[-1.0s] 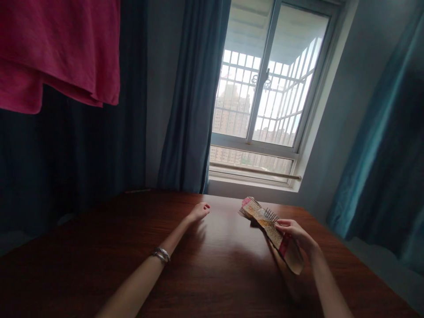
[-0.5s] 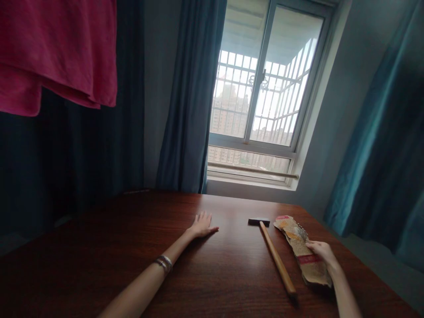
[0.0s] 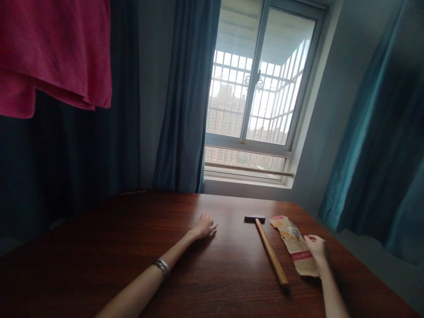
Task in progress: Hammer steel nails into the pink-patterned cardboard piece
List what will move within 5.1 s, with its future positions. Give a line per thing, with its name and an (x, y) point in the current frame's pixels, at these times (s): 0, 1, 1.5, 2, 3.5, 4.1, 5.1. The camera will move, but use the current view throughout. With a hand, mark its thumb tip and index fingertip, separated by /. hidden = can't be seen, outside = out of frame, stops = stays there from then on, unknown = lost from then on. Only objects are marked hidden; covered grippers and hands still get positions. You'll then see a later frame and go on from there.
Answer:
pink-patterned cardboard piece: (296, 245) (291, 241) (264, 232) (188, 233) (171, 241) (168, 245) (168, 245)
wooden-handled hammer: (268, 247) (208, 227) (180, 217) (138, 225) (157, 215) stops
right hand: (308, 237)/(308, 237) (301, 240)/(302, 245) (263, 232)/(268, 232) (194, 239)/(198, 233) (179, 245)/(179, 234) (185, 228)/(182, 231) (182, 230)/(179, 233)

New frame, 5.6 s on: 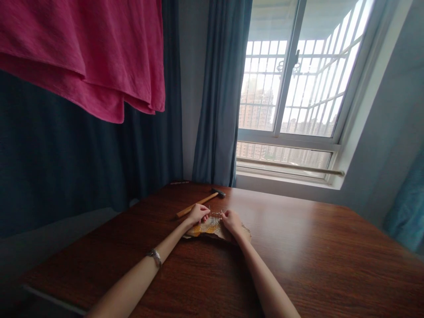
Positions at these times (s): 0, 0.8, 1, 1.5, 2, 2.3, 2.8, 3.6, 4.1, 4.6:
left hand: (212, 210)/(209, 216) (212, 220)/(213, 221) (212, 219)/(212, 221) (212, 213)/(212, 216) (212, 211)/(210, 213) (211, 211)/(209, 215) (213, 216)/(213, 217) (215, 218)/(213, 219) (213, 213)/(212, 216) (213, 210)/(210, 212)

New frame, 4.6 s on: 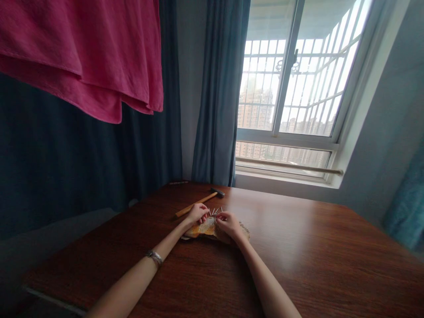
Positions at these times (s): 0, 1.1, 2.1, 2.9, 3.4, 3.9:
left hand: (211, 210)/(209, 212) (213, 221)/(214, 222) (216, 216)/(215, 216) (210, 205)/(209, 209) (206, 215)/(205, 219) (210, 215)/(214, 215)
right hand: (219, 220)/(216, 219) (221, 212)/(219, 214) (225, 212)/(224, 210) (225, 212)/(222, 210) (230, 230)/(232, 226) (221, 223)/(216, 221)

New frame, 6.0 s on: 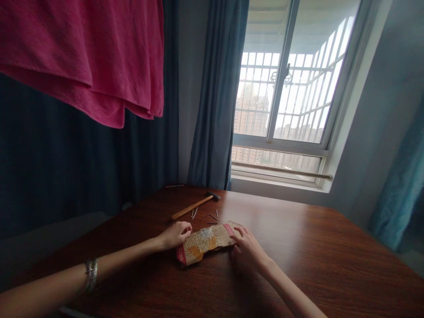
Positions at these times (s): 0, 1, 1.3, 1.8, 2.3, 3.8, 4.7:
pink-patterned cardboard piece: (211, 240) (213, 241) (215, 241) (213, 244) (214, 248) (236, 246) (253, 241)
right hand: (238, 249)/(229, 237) (236, 255)/(228, 245) (236, 254)/(229, 245) (229, 239)/(226, 228) (222, 245)/(221, 231) (246, 244)/(244, 229) (259, 237)/(256, 228)

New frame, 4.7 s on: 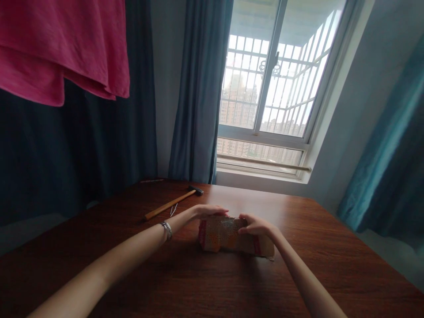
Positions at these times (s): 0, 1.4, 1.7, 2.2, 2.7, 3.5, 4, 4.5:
steel nail: (198, 210) (198, 210) (198, 210) (199, 210) (200, 210) (208, 207) (228, 217) (225, 218)
left hand: (229, 215)/(227, 222) (232, 226)/(227, 221) (230, 225)/(227, 222) (204, 206)/(199, 207) (200, 213)/(199, 210) (207, 206)/(206, 208) (228, 217)/(229, 217) (226, 218)/(227, 219)

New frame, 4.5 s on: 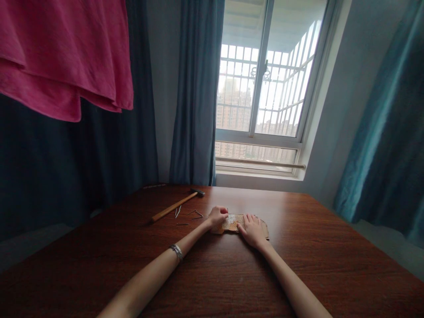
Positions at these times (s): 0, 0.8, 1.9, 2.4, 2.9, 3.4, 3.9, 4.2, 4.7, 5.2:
wooden-handled hammer: (178, 204) (178, 204) (183, 203) (205, 201) (234, 198) (246, 215) (245, 223) (246, 222) (245, 225) (245, 226)
right hand: (240, 224)/(244, 215) (204, 204)/(203, 199) (162, 212)/(169, 211) unknown

